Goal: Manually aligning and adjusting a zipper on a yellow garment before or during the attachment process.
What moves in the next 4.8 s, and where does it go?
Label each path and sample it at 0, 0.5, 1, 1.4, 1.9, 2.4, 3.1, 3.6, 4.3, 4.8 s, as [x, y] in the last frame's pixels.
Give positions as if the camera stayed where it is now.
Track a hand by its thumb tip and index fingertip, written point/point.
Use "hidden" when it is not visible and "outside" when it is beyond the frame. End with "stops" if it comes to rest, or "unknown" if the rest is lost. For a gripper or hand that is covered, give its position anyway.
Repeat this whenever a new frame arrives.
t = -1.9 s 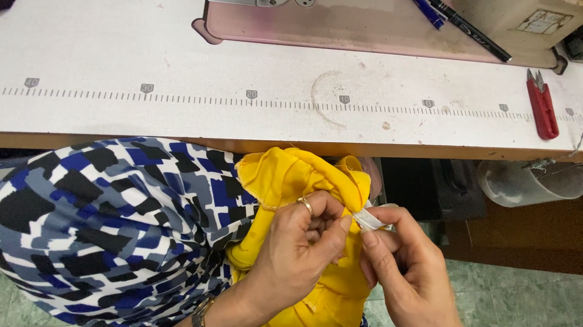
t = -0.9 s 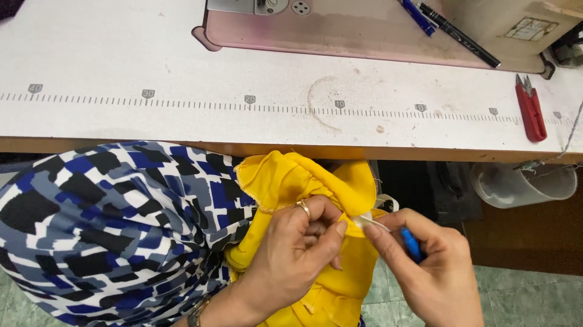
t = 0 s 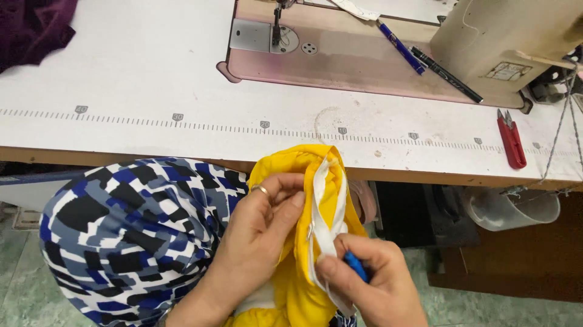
yellow garment with white zipper: [299, 227] [291, 209] [267, 237] [244, 243] [314, 242] [267, 227] [277, 231] [269, 234] [270, 236] [272, 237]
blue seam ripper: [355, 265] [307, 273] [329, 201] [343, 221] [381, 240] [393, 237] [396, 245] [394, 250] [400, 250] [400, 245]
left hand: [304, 199]/[315, 183] [276, 274]/[275, 228] [228, 253]/[252, 228] [237, 149]/[240, 142] [330, 135]/[338, 141] [373, 223]/[347, 228] [355, 216]/[340, 235] [351, 228]/[339, 237] [347, 234]/[344, 241] [351, 242]/[342, 249]
right hand: [319, 260]/[336, 281] [270, 269]/[259, 270] [291, 194]/[284, 183] [319, 225]/[303, 217] [374, 219]/[359, 212] [366, 223]/[366, 224] [366, 233]/[364, 230] [365, 240]/[361, 234] [367, 235]/[366, 227] [366, 236]/[368, 240]

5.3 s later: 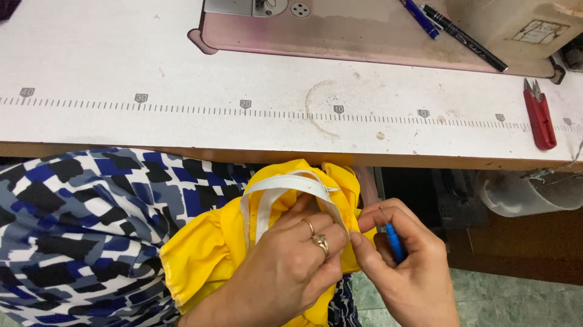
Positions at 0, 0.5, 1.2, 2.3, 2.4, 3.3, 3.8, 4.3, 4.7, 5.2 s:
yellow garment with white zipper: [255, 232] [251, 232] [262, 234] stops
blue seam ripper: [394, 240] [386, 240] hidden [381, 266] [381, 266] hidden hidden [373, 226] [388, 231] [379, 236]
left hand: [343, 249]/[338, 253] [344, 240]/[324, 249] [337, 227]/[336, 240] [333, 223]/[333, 239] [334, 224]/[336, 239] [336, 226]/[339, 242] [329, 223]/[320, 244] [326, 228]/[304, 246] [322, 230]/[299, 245] [333, 221]/[316, 241]
right hand: [355, 232]/[357, 236] [350, 234]/[356, 239] [407, 236]/[366, 220] [355, 246]/[340, 212] [355, 246]/[340, 212] [355, 243]/[340, 227] [341, 223]/[345, 238] [351, 218]/[343, 217] [357, 220]/[357, 221] [350, 225]/[347, 226]

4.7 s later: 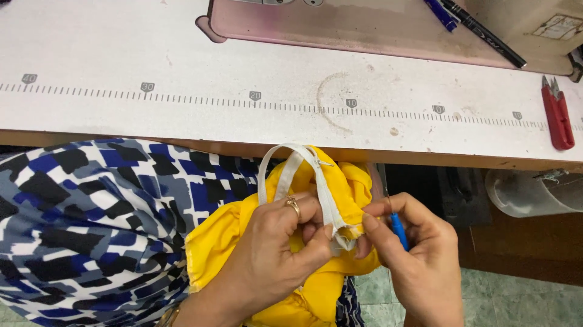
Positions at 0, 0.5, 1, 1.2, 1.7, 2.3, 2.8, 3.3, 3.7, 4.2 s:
left hand: [331, 226]/[306, 241] [342, 217]/[323, 238] [339, 212]/[335, 227] [337, 212]/[339, 228] [337, 220]/[323, 238] [332, 222]/[314, 237] [336, 221]/[321, 238] [335, 218]/[325, 234] [334, 217]/[340, 224] [335, 216]/[341, 222]
right hand: [366, 217]/[365, 218] [358, 222]/[355, 222] [365, 243]/[347, 218] [360, 238]/[347, 213] [356, 239]/[346, 218] [353, 235]/[341, 219] stops

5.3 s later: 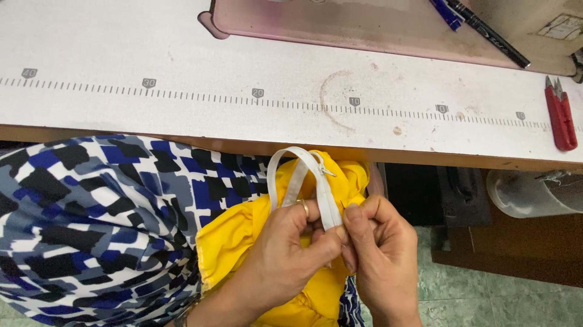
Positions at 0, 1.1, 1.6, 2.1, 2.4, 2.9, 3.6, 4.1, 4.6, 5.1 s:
blue seam ripper: hidden [384, 236] [370, 239] [360, 233] [358, 231] hidden hidden hidden hidden hidden
left hand: [346, 229]/[344, 245] [341, 227]/[311, 240] [341, 218]/[312, 238] [342, 220]/[322, 240] [339, 220]/[318, 238] [337, 221]/[318, 242] [335, 215]/[315, 232] [332, 217]/[321, 232] [331, 217]/[331, 226] [332, 217]/[341, 213]
right hand: [350, 209]/[355, 234] [355, 220]/[355, 226] [372, 242]/[352, 216] [360, 238]/[350, 211] [359, 238]/[349, 213] [355, 236]/[345, 214] [348, 236]/[336, 217] stops

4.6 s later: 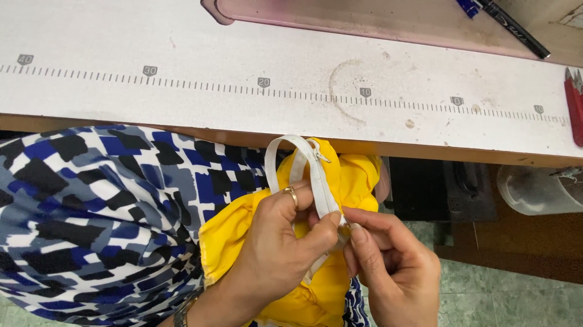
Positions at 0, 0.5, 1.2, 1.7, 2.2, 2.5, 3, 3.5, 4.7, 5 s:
blue seam ripper: hidden hidden hidden hidden hidden [393, 236] [388, 232] [389, 232] [352, 224] [352, 224]
left hand: [338, 213]/[338, 222] [339, 213]/[347, 209] [339, 215]/[346, 217] [340, 217]/[343, 226] [345, 224]/[342, 233] [337, 218]/[334, 220] [339, 219]/[311, 230] [337, 212]/[309, 230] [337, 210]/[333, 219] [337, 211]/[323, 226]
right hand: [355, 231]/[344, 214] [355, 232]/[345, 215] [355, 229]/[346, 222] [355, 230]/[348, 225] [359, 209]/[355, 220] [356, 219]/[355, 203] [356, 217]/[361, 220] [358, 210]/[360, 210] [355, 231]/[344, 205] [353, 230]/[344, 208]

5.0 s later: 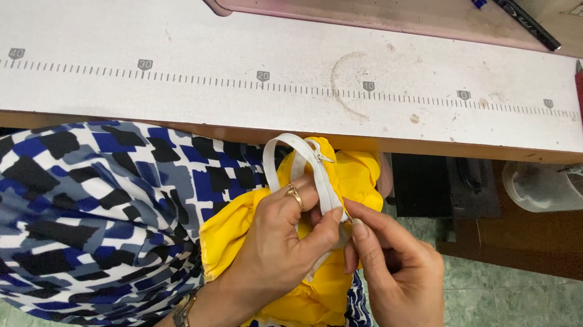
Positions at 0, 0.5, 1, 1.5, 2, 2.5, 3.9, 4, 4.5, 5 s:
blue seam ripper: [353, 222] hidden hidden hidden hidden hidden [394, 229] [393, 230] [366, 229] [359, 226]
left hand: [338, 208]/[324, 225] [338, 208]/[329, 221] [340, 210]/[336, 217] [338, 207]/[329, 223] [341, 210]/[339, 225] [339, 211]/[331, 227] [346, 215]/[335, 223] [345, 216]/[336, 224] [342, 212]/[339, 217] [343, 211]/[340, 214]
right hand: [354, 228]/[345, 205] [354, 226]/[344, 210] [354, 226]/[343, 214] [354, 229]/[342, 216] [356, 224]/[348, 219] [355, 226]/[347, 219] [365, 207]/[365, 216] [363, 210]/[365, 213] [369, 232]/[357, 206] [362, 231]/[353, 208]

